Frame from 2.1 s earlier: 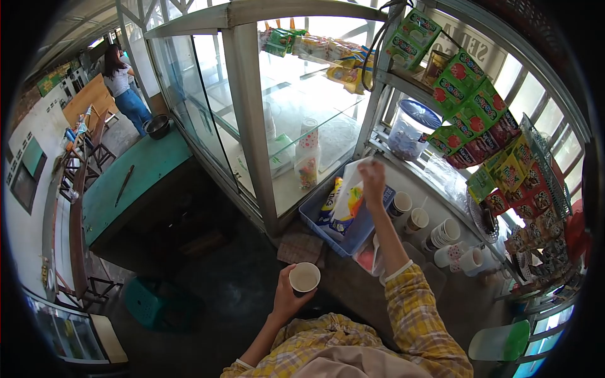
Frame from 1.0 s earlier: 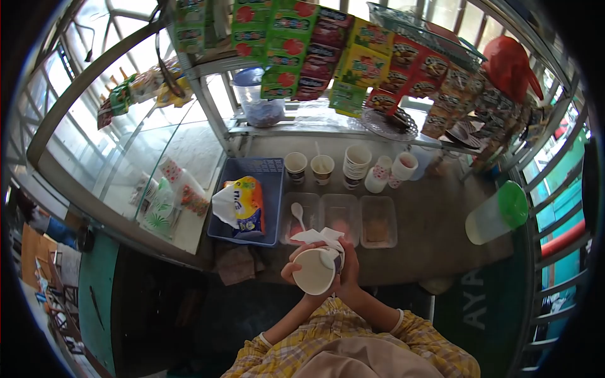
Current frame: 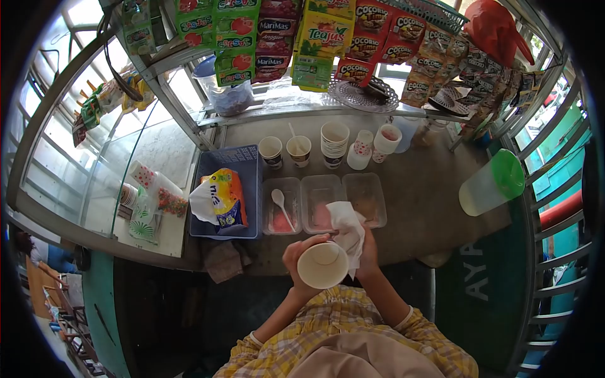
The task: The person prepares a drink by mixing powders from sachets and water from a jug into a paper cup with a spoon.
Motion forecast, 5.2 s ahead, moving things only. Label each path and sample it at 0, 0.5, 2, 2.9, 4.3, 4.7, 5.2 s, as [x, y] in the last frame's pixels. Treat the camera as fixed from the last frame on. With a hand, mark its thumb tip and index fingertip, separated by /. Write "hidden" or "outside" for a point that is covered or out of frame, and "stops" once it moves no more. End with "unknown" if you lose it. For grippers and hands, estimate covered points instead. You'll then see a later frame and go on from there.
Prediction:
paper cup with dark print: [322, 266] [326, 268] [228, 265] [234, 263] [264, 267] [247, 285] [245, 282]
white tissue: [348, 232] [330, 225] [256, 244] stops
left hand: [349, 271]/[301, 242] [342, 287]/[327, 245] [240, 267]/[204, 261] [252, 263]/[212, 261] [281, 293]/[228, 250] [268, 297]/[219, 266] [257, 293]/[228, 263]
right hand: [359, 223]/[342, 220] [332, 239]/[324, 234] [270, 261]/[262, 247] [269, 273]/[260, 255] [278, 286]/[257, 252] [271, 302]/[250, 269] [266, 305]/[252, 264]

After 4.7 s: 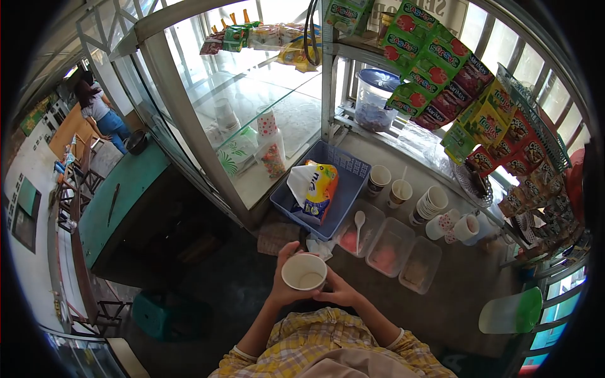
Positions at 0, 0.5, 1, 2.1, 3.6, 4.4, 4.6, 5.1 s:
paper cup with dark print: [304, 272] [306, 269] [317, 268] [305, 257] [355, 279] [349, 266] stops
white plastic spoon: [359, 226] [359, 226] [359, 226] [359, 226] [360, 225] [381, 215] [382, 216] [392, 231]
left hand: [320, 294]/[296, 243] [315, 285]/[300, 245] [323, 288]/[322, 250] [269, 255]/[317, 225] [369, 292]/[353, 264] [362, 278]/[345, 254] stops
right hand: [311, 299]/[310, 261] [308, 298]/[321, 259] [320, 303]/[342, 259] [442, 300]/[450, 295] [369, 245]/[360, 242] [391, 225]/[391, 222] [395, 224]/[393, 219] [424, 234]/[413, 234]

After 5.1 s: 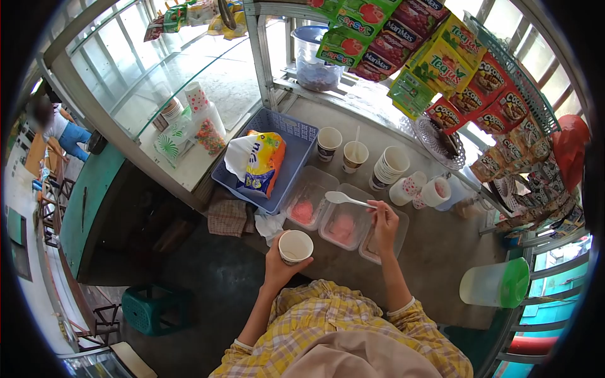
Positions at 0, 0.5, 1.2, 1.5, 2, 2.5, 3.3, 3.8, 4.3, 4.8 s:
paper cup with dark print: [295, 248] [306, 250] [336, 270] [346, 276] [324, 270] [323, 264] [327, 265] [357, 280] [362, 272] [366, 272]
white plastic spoon: [345, 199] [371, 226] [416, 224] [419, 244] [408, 236] [382, 233] [408, 245] [415, 249] [413, 250] [412, 259]
left hand: [311, 260]/[289, 234] [321, 262]/[302, 235] [349, 282]/[332, 255] [359, 289]/[342, 262] [338, 282]/[317, 255] [337, 277]/[314, 247] [341, 275]/[317, 253] [369, 289]/[347, 267] [372, 281]/[353, 257] [376, 281]/[357, 257]
right hand: [380, 202]/[368, 202] [395, 223]/[386, 225] [423, 234]/[416, 231] [436, 242]/[426, 241] [427, 229]/[418, 228] [400, 226]/[392, 226] [428, 237]/[419, 239] [430, 241]/[421, 243] [427, 240]/[417, 241] [423, 246]/[413, 248]

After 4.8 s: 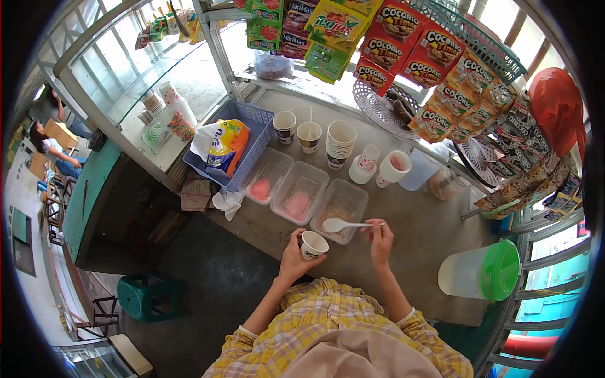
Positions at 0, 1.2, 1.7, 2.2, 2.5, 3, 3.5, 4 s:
white plastic spoon: [342, 225] [336, 235] [351, 221] [333, 237] [351, 223] [338, 228] [329, 234] [321, 240]
right hand: [375, 221]/[366, 224] [368, 226]/[358, 229] [381, 218]/[372, 220] [367, 227]/[357, 230] [379, 218]/[371, 220] [373, 223]/[364, 226] [344, 249]/[344, 245] [333, 262]/[334, 256]

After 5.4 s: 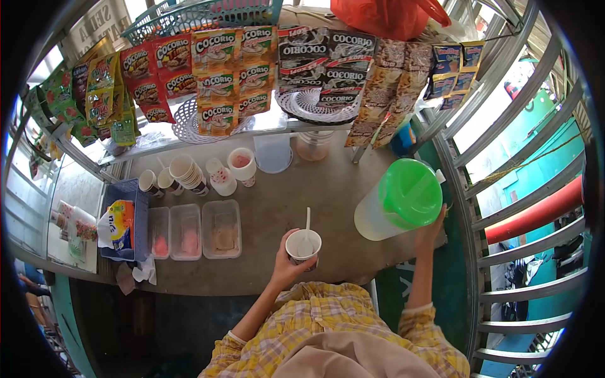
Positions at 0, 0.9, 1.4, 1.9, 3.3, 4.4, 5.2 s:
paper cup with dark print: [302, 247] [324, 244] [318, 245] [314, 246] [328, 235] [300, 254] [275, 261]
white plastic spoon: [307, 233] [325, 233] [320, 234] [316, 235] [329, 222] [304, 264] [275, 260]
plastic jug with green lid: [399, 200] [383, 210] [375, 214] [370, 215] [396, 208] stops
left hand: [316, 259]/[298, 230] [334, 260]/[319, 225] [329, 264]/[312, 226] [324, 265]/[308, 227] [339, 252]/[321, 215] [318, 270]/[287, 236] [291, 271]/[263, 241]
right hand: [441, 206]/[430, 197] [416, 198]/[403, 178] [409, 203]/[397, 180] [403, 204]/[393, 179] [434, 197]/[423, 193] [316, 268]/[308, 255] [289, 270]/[288, 266]

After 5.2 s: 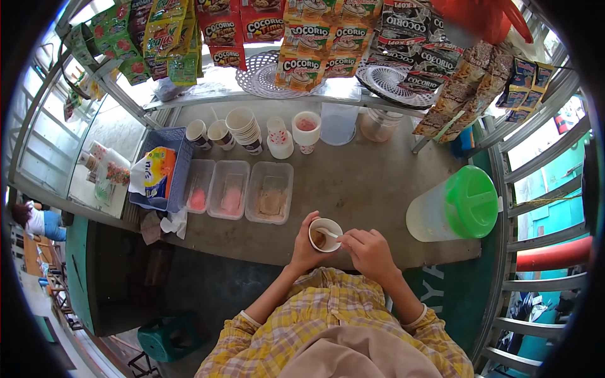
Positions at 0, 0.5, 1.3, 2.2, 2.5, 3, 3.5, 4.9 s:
right hand: [342, 248]/[341, 244] [333, 233]/[333, 231] [333, 231]/[334, 232] [334, 228]/[336, 229] stops

